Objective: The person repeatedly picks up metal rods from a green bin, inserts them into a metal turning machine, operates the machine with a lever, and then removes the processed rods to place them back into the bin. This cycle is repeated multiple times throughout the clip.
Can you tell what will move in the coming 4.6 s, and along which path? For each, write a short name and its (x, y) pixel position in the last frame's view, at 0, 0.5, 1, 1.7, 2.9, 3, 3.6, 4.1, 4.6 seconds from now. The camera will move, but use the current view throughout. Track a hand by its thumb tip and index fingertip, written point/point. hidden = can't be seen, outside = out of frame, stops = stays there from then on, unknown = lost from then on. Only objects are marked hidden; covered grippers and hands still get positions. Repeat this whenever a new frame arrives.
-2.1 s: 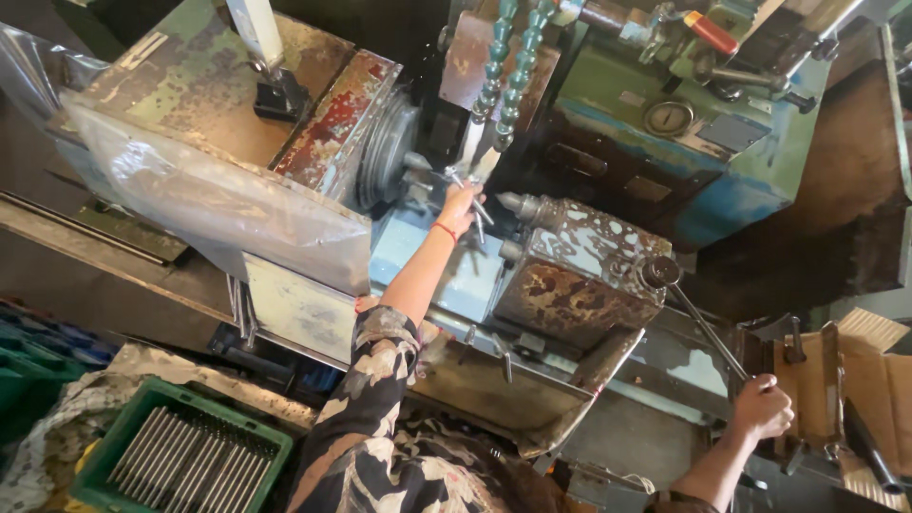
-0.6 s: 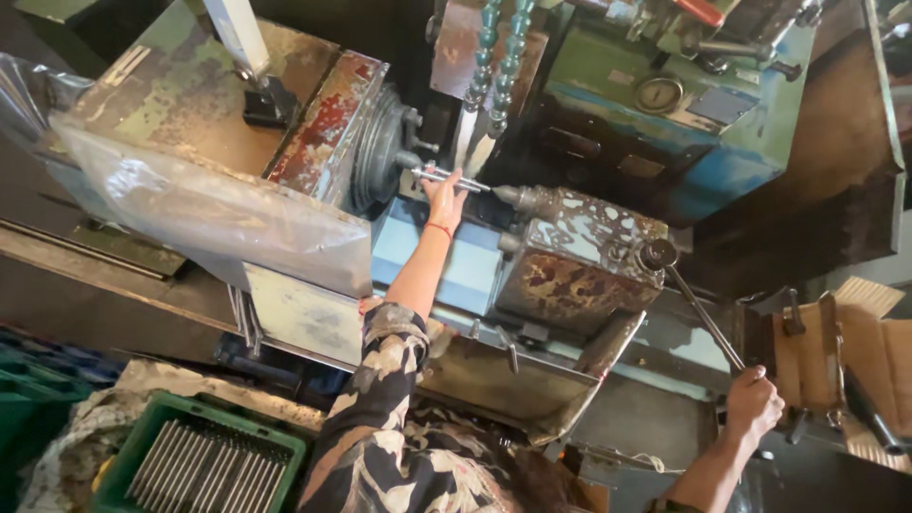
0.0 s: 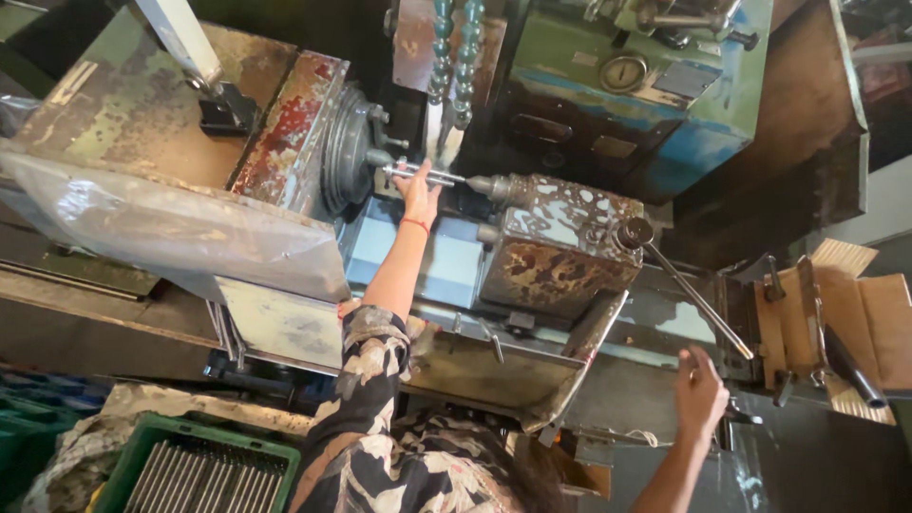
steel rod: (420, 177) (402, 235) (255, 403) outside outside outside outside outside hidden
ring-shaped steel drive dog: (398, 171) (399, 219) (258, 391) outside outside outside (264, 488) outside outside
left hand: (431, 151)/(401, 146) (428, 229)/(416, 246) (281, 383)/(266, 394) outside outside outside outside (151, 504)/(156, 491) (114, 485)/(124, 482)
right hand: (686, 353)/(694, 347) (595, 444)/(587, 449) (529, 451)/(531, 449) outside outside outside (293, 500)/(298, 486) outside outside

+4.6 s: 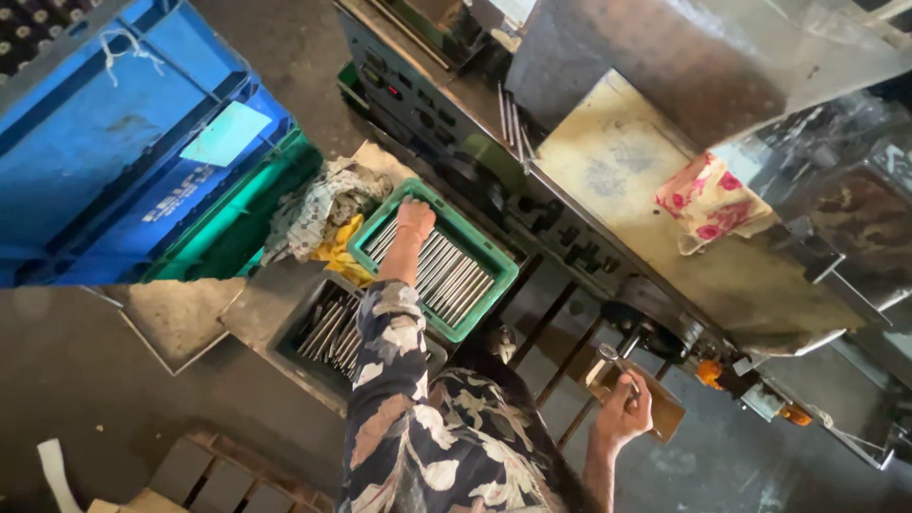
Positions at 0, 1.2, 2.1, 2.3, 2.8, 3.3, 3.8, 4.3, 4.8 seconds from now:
steel rod: hidden hidden hidden (439, 344) (630, 335) (743, 393) (764, 418) (722, 369) (722, 314)
ring-shaped steel drive dog: (607, 352) (601, 346) (596, 337) (607, 339) (707, 344) (779, 385) (762, 409) (763, 342) (737, 306)
left hand: (430, 215)/(430, 218) (482, 267)/(486, 261) (400, 325)/(412, 330) (433, 318)/(441, 319) (655, 303)/(663, 297) (768, 394)/(780, 374) (776, 440)/(792, 418) (791, 371)/(776, 363) (772, 333)/(757, 319)
right hand: (625, 377)/(630, 371) (621, 371)/(624, 364) (619, 358)/(619, 349) (628, 360)/(628, 351) (733, 379)/(729, 365) (805, 426)/(801, 413) (780, 410)/(762, 423) (765, 380)/(783, 376) (752, 351)/(753, 333)

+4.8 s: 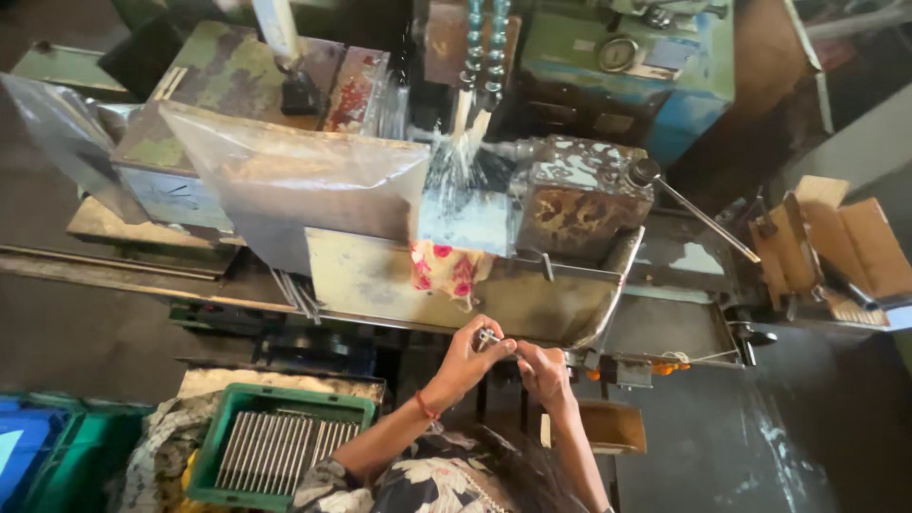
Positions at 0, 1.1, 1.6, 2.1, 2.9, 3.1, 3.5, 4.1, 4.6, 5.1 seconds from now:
steel rod: hidden hidden (474, 131) (474, 131) (470, 137) (464, 132) (464, 130) (459, 114) (456, 225) (287, 418)
steel rod: (475, 351) (498, 298) (518, 234) (475, 175) (468, 148) (464, 142) stops
ring-shaped steel drive dog: (486, 336) (521, 255) (541, 185) (459, 146) (445, 136) (441, 132) (441, 131) (434, 130) stops
ring-shaped steel drive dog: hidden hidden (448, 127) (448, 127) (447, 130) (444, 128) (444, 127) (453, 105) (456, 211) (292, 408)
small metal wrench: (519, 355) (556, 263) hidden hidden hidden hidden hidden hidden hidden (558, 351)
left hand: (513, 342)/(500, 338) (547, 250)/(538, 253) (568, 171)/(568, 179) (488, 115)/(475, 108) (474, 108)/(455, 109) (469, 103)/(448, 105) (468, 103)/(446, 104) (456, 87)/(456, 97) (466, 215)/(469, 222) (296, 402)/(285, 411)
right hand: (520, 361)/(517, 346) (554, 278)/(545, 293) (608, 234)/(603, 229) (740, 209)/(742, 233) (756, 202)/(747, 223) (752, 205)/(747, 224) (738, 218)/(738, 237) (695, 307)/(688, 315) (638, 355)/(637, 354) (551, 341)/(545, 344)

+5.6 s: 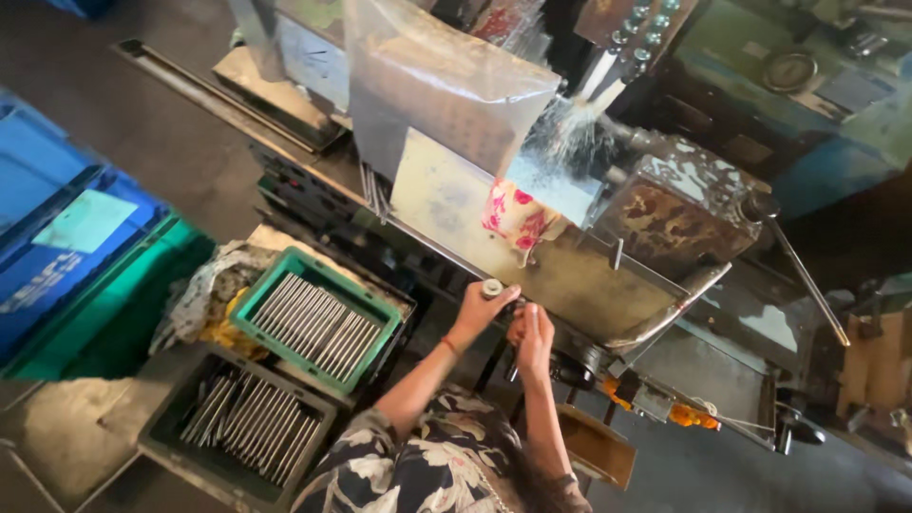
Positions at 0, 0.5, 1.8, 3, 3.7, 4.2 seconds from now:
steel rod: (487, 295) (461, 346) (308, 338) hidden hidden hidden
steel rod: hidden hidden hidden (246, 425) (353, 378) (371, 386)
ring-shaped steel drive dog: (492, 288) (467, 343) (421, 322) (389, 352) (376, 336) (403, 371)
left hand: (517, 288)/(515, 296) (492, 340)/(463, 350) (335, 340)/(318, 320) (255, 405)/(252, 402) (365, 348)/(376, 327) (392, 394)/(388, 373)
right hand: (535, 304)/(518, 312) (508, 331)/(493, 340) (445, 340)/(447, 337) (410, 361)/(413, 356) (406, 347)/(405, 340) (438, 350)/(431, 375)

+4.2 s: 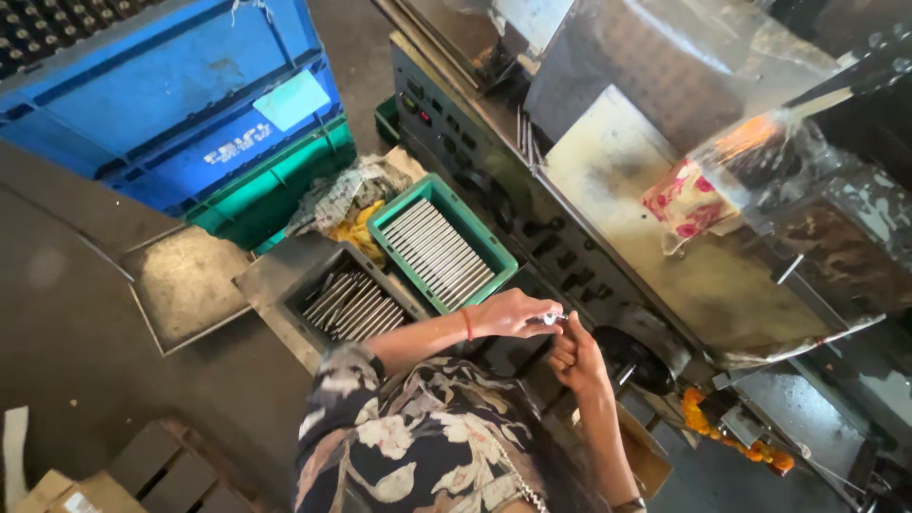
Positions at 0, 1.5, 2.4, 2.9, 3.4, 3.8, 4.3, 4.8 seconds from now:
steel rod: (536, 319) (613, 333) (653, 399) (572, 363) (447, 270) (589, 262) (785, 171) (779, 154)
ring-shaped steel drive dog: (550, 316) (628, 326) (712, 386) (621, 341) (435, 256) (609, 232) hidden hidden
small metal wrench: hidden (650, 360) (719, 417) (662, 378) (606, 352) hidden hidden hidden
left hand: (554, 332)/(556, 312) (659, 353)/(647, 339) (741, 406)/(726, 403) (635, 337)/(626, 338) (451, 230)/(447, 243) (628, 222)/(622, 218) (836, 127)/(814, 120) (835, 103)/(826, 92)
right hand: (578, 309)/(567, 329) (645, 367)/(651, 353) (721, 428)/(689, 437) (650, 375)/(665, 400) (598, 340)/(603, 365) (736, 307)/(739, 320) outside outside

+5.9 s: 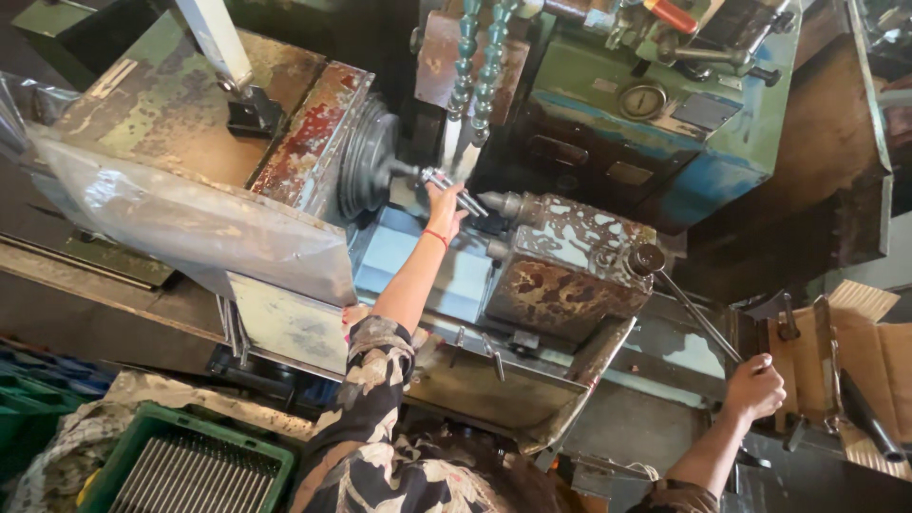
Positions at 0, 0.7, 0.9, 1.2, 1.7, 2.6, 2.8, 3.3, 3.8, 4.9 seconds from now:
steel rod: (453, 198) (436, 190) (434, 193) (433, 193) (433, 195) (308, 362) (274, 432) outside outside outside
steel rod: (462, 195) (448, 188) (446, 187) (445, 189) (448, 189) (425, 206) (425, 206) hidden hidden hidden
ring-shaped steel drive dog: (430, 177) (412, 183) (412, 184) (411, 186) (411, 186) (309, 353) (278, 422) outside outside (255, 510)
ring-shaped steel drive dog: (439, 175) (420, 176) (419, 176) (418, 178) (417, 178) (393, 193) (393, 193) hidden hidden hidden
left hand: (466, 175)/(442, 161) (447, 168)/(420, 160) (442, 166)/(416, 162) (439, 165)/(414, 163) (441, 165)/(416, 162) (335, 352)/(317, 371) (295, 431)/(273, 411) (174, 511)/outside outside outside
right hand: (773, 349)/(761, 359) (755, 363)/(746, 381) (754, 367)/(747, 382) (746, 377)/(745, 388) (713, 386)/(757, 383) (595, 499)/(580, 507) (465, 450)/(453, 453) (221, 499)/outside outside outside/(313, 505)

